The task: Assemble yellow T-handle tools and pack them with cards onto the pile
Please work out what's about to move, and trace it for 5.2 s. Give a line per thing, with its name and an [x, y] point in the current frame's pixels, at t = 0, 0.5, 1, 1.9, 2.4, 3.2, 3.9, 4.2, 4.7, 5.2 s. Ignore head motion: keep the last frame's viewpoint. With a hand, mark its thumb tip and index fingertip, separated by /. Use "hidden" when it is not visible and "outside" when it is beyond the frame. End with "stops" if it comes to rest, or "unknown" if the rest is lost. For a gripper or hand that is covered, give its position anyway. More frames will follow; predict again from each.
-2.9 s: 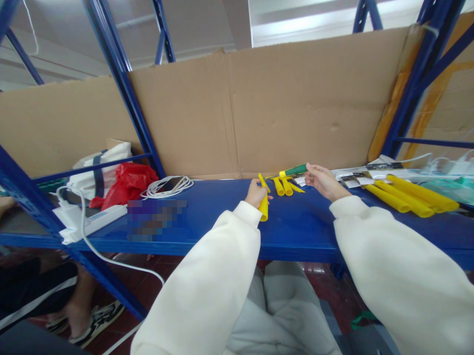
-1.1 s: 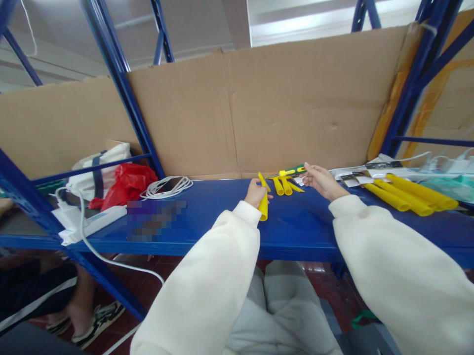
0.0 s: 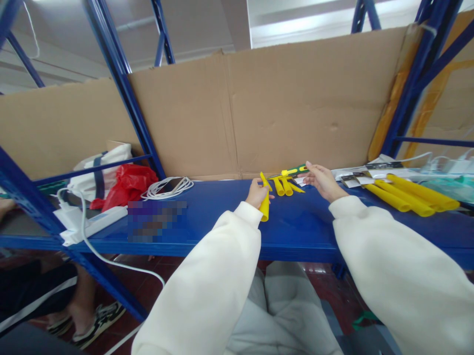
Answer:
green and yellow screwdriver: [292, 172] [292, 183] [290, 189] [290, 197] stops
black and white packaging card: [299, 180] [299, 180] [299, 180] [299, 180] [299, 180] [299, 180] [296, 177] [296, 177] [286, 164] [275, 171]
left hand: [268, 186]/[264, 180] [265, 185]/[261, 178] [264, 188]/[262, 178] [266, 193]/[260, 182] [265, 193]/[261, 182] [266, 185]/[273, 184] [267, 185]/[274, 185] [267, 185]/[274, 184] [269, 183]/[274, 183] [269, 179]/[269, 180]
right hand: [303, 159]/[306, 168] [302, 166]/[305, 172] [298, 178]/[299, 183] [297, 188]/[300, 192] unknown

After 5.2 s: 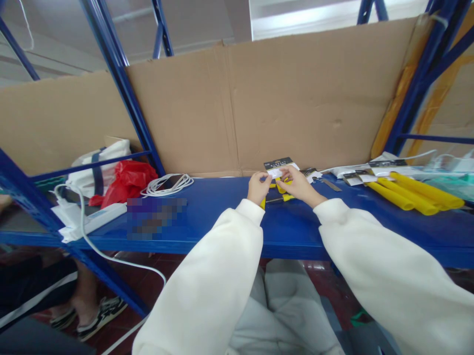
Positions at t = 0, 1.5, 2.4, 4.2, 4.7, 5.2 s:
yellow T-handle tool: [263, 203] [263, 203] hidden hidden [289, 192] [290, 192]
black and white packaging card: [278, 168] [272, 165] [277, 165] [272, 181] stops
left hand: [271, 176]/[270, 177] [257, 175]/[258, 175] unknown
right hand: [276, 182]/[277, 172] [282, 172]/[281, 176] [285, 169]/[284, 174] [279, 176]/[280, 178] [281, 172]/[284, 176] [282, 173]/[283, 175]

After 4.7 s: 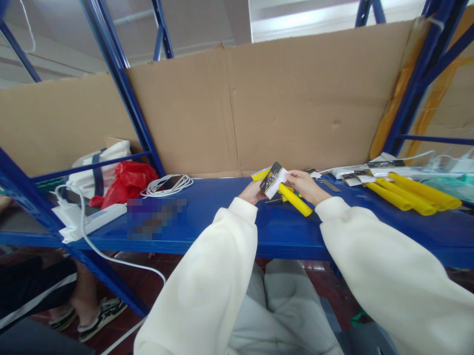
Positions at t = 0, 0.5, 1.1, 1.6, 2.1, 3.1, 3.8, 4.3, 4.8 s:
yellow T-handle tool: [285, 192] [287, 193] [288, 192] [287, 195] [283, 194] [286, 191] [299, 186] hidden hidden
black and white packaging card: [273, 180] [272, 179] [272, 175] [269, 178] [265, 179] [270, 172] [284, 163] [337, 167] [334, 178]
left hand: [273, 177]/[275, 178] [265, 175]/[265, 174] [257, 168]/[262, 172] [264, 179]/[263, 175] [256, 178]/[256, 172] [252, 177]/[249, 171] [255, 179]/[253, 173] [258, 180]/[258, 174] [260, 180]/[260, 175]
right hand: [279, 172]/[282, 176] [280, 173]/[282, 176] [283, 171]/[286, 173] [281, 176]/[279, 178] [275, 184]/[275, 179] [277, 186]/[268, 181] [290, 179]/[281, 173] [331, 182]/[332, 175] [338, 187]/[336, 185]

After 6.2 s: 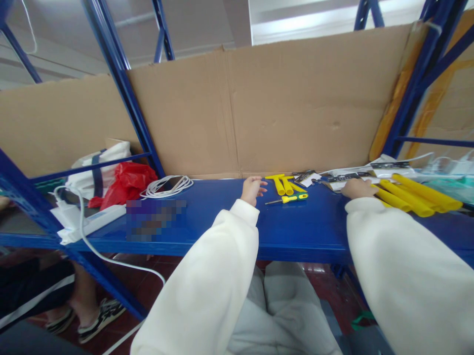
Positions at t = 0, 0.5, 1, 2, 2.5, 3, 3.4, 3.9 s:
yellow T-handle tool: [278, 185] [278, 185] [278, 185] [278, 185] [278, 185] [274, 184] [270, 184] [268, 190]
left hand: [262, 182]/[262, 177] [260, 183]/[262, 177] [261, 183]/[262, 177] [262, 183]/[263, 178] [284, 196]/[287, 192] [277, 193]/[279, 196] [268, 187]/[268, 194] [267, 197]/[265, 190]
right hand: [343, 185]/[348, 184] [336, 186]/[343, 183] [332, 189]/[333, 186] [330, 192]/[329, 195] [323, 189]/[327, 193] [322, 192]/[328, 189] stops

